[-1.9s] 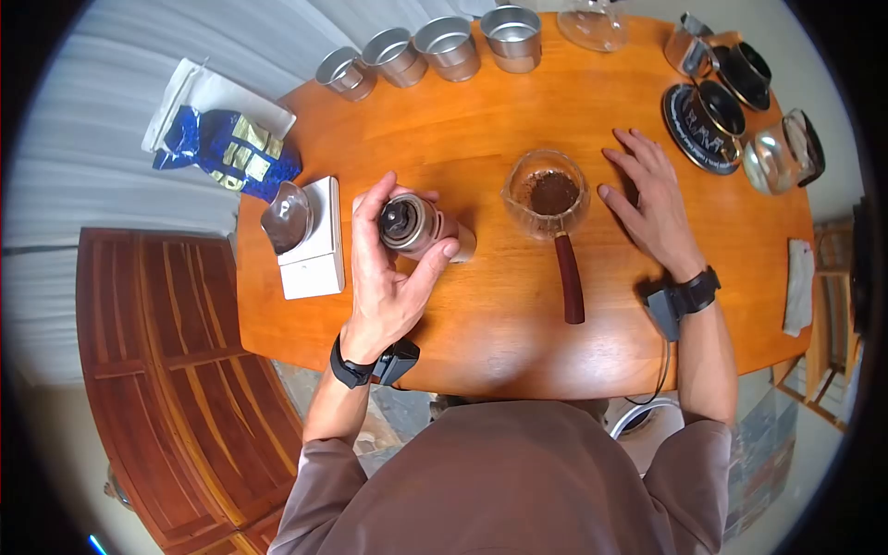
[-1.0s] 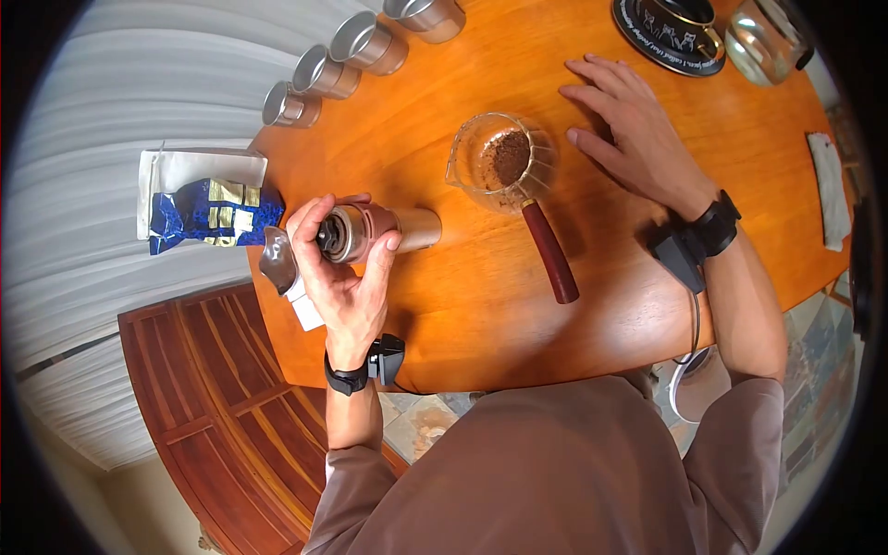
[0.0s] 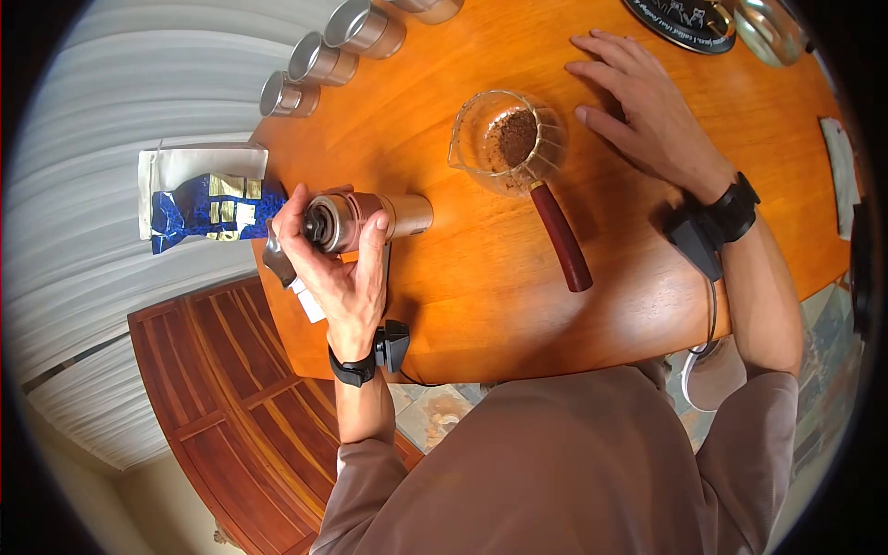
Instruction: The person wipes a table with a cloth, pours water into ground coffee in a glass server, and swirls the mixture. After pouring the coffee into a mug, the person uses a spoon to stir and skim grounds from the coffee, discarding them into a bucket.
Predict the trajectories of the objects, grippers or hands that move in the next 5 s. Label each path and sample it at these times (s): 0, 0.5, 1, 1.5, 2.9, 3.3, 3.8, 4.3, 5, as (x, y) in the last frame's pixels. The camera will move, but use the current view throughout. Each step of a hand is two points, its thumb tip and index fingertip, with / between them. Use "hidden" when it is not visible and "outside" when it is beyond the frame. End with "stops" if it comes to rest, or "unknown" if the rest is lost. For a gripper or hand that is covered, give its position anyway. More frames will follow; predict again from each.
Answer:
steel coffee grinder body with brown grip band: (351, 222) (371, 229) (379, 239) (325, 263) (371, 264) (360, 279) hidden hidden (255, 336)
steel grinder catch cup: (411, 214) (411, 214) (411, 214) (411, 214) (411, 214) hidden hidden hidden (289, 314)
left hand: (372, 215)/(300, 188) (402, 226)/(333, 204) (407, 270)/(343, 206) (295, 284)/(307, 211) (374, 298)/(364, 233) (396, 324)/(389, 261) unknown

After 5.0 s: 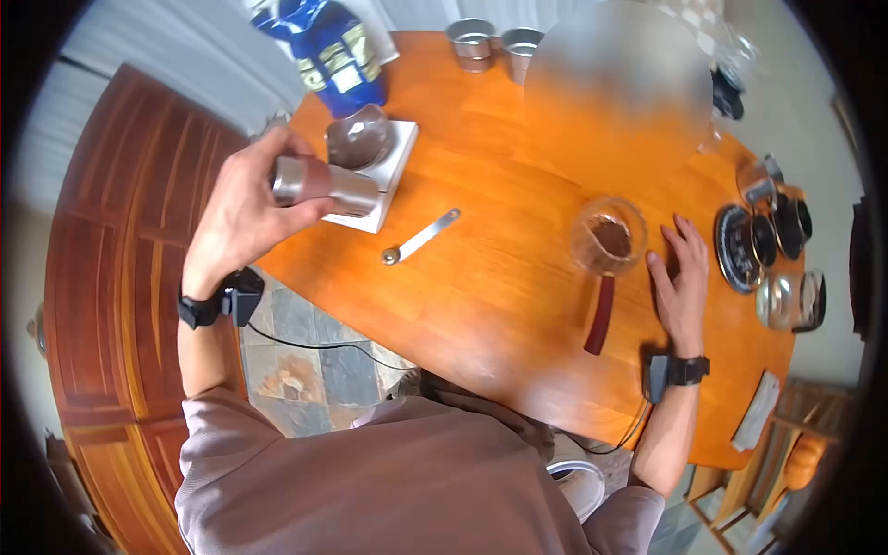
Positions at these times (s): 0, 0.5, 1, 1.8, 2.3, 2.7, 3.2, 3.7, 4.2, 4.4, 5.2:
steel coffee grinder body with brown grip band: (307, 182) (395, 166) (393, 170) (384, 169) stops
steel grinder catch cup: (355, 194) (413, 192) stops
left hand: (321, 203)/(307, 160) (392, 181)/(393, 147) (396, 197)/(389, 149) (435, 546)/(472, 543) (410, 332)/(409, 338) (431, 511)/(502, 488) (387, 279)/(386, 262) (396, 271)/(388, 245) (339, 149)/(330, 147) (327, 144)/(331, 143) (381, 264)/(376, 238)

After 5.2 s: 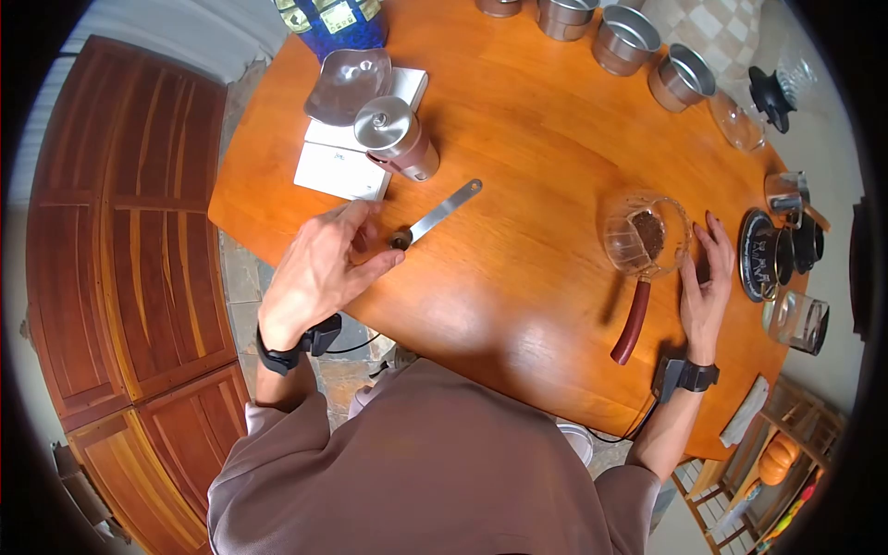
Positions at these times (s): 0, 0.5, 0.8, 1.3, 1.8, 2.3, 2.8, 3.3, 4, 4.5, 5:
steel coffee grinder body with brown grip band: (393, 135) (393, 135) (393, 135) (393, 135) (393, 135) (393, 135) (397, 132) (436, 100) (458, 97) (423, 97) (423, 97)
steel grinder catch cup: (419, 164) (419, 164) (419, 164) (419, 164) (419, 164) (423, 163) (427, 163) (457, 134) (470, 131) (442, 130) (442, 130)
metal grinder crank handle: (437, 214) (454, 203) (490, 173) (502, 163) (501, 156) (499, 157) (499, 157) (499, 157) (499, 157) (499, 157) (475, 149)
left hand: (389, 255)/(381, 221) (440, 243)/(432, 231) (502, 226)/(498, 208) (515, 218)/(513, 196) (508, 214)/(509, 189) (478, 203)/(484, 163) (429, 162)/(386, 114) (461, 154)/(402, 92) (491, 128)/(436, 75) (468, 198)/(418, 147) (471, 180)/(454, 169)

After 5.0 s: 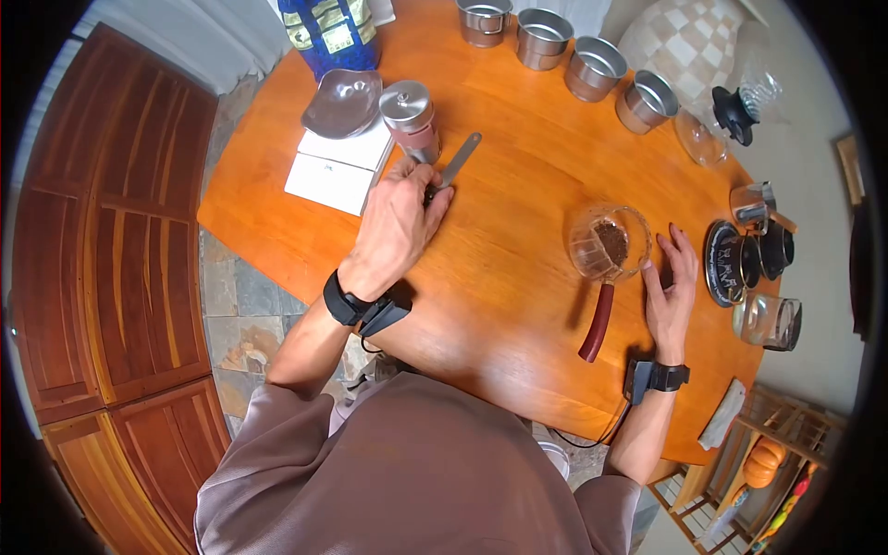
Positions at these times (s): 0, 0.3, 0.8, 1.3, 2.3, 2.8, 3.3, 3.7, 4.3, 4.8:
ribbed glass server with red wooden handle: (608, 243) (608, 243) (608, 243) (608, 243) (610, 257) (610, 264) (590, 280) (598, 275) stops
left hand: (450, 193)/(434, 183) (427, 222)/(409, 203) (590, 432)/(439, 387) outside (591, 305)/(588, 340) (595, 315)/(591, 347) (574, 326)/(568, 361) (583, 336)/(579, 365) (448, 289)/(443, 288) (458, 294)/(448, 297)

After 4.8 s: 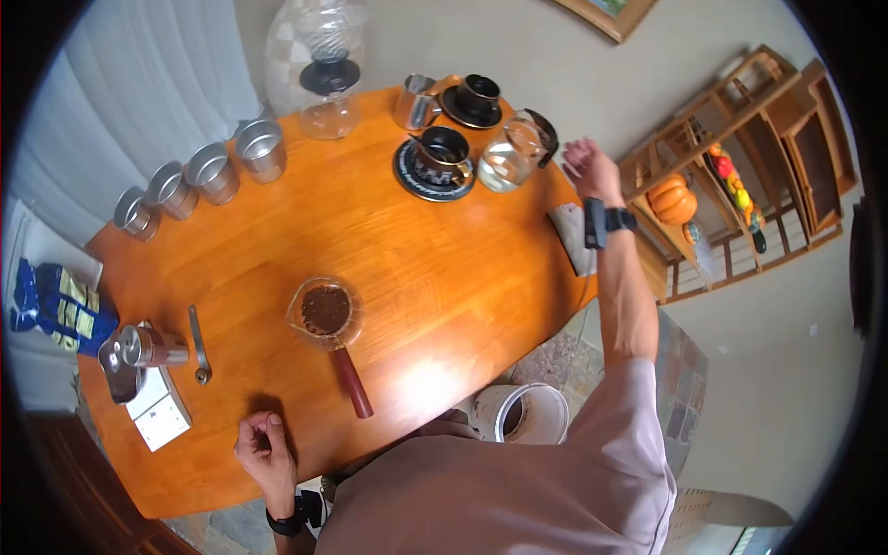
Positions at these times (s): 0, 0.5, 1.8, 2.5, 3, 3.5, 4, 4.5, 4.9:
glass water carafe with black handle: (515, 153) (513, 157) (365, 283) (345, 294) (341, 292) (333, 296) (331, 297) (334, 297) (345, 298)
right hand: (586, 136)/(578, 142) (566, 137)/(545, 159) (401, 229)/(441, 255) (367, 252)/(419, 262) (356, 252)/(398, 260) (345, 262)/(398, 261) (343, 265)/(398, 264) (344, 265)/(396, 265) (358, 262)/(407, 270)

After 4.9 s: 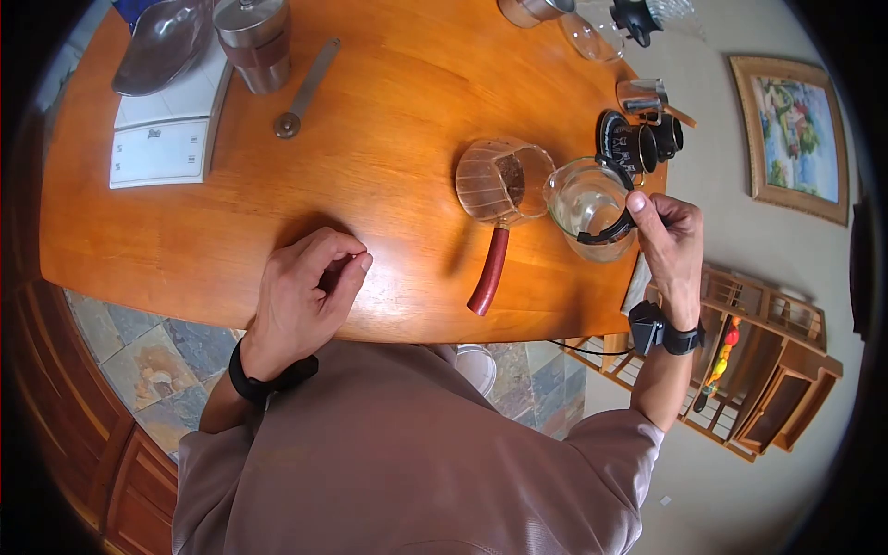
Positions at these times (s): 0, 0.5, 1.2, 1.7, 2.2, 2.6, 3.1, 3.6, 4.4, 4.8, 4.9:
ribbed glass server with red wooden handle: (504, 180) (504, 180) (504, 180) (504, 180) (504, 180) (504, 180) (504, 180) (514, 188) (513, 178) (527, 180) (517, 188)
glass water carafe with black handle: (591, 205) (592, 207) (590, 211) (619, 209) (666, 218) (664, 209) (669, 216) stops
right hand: (626, 195)/(628, 228) (621, 191)/(641, 237) (618, 194)/(635, 235) (693, 206)/(661, 212) (706, 239)/(692, 254) (695, 244)/(677, 244) (549, 258)/(520, 233) (546, 246)/(520, 243) (556, 245)/(527, 241) stops

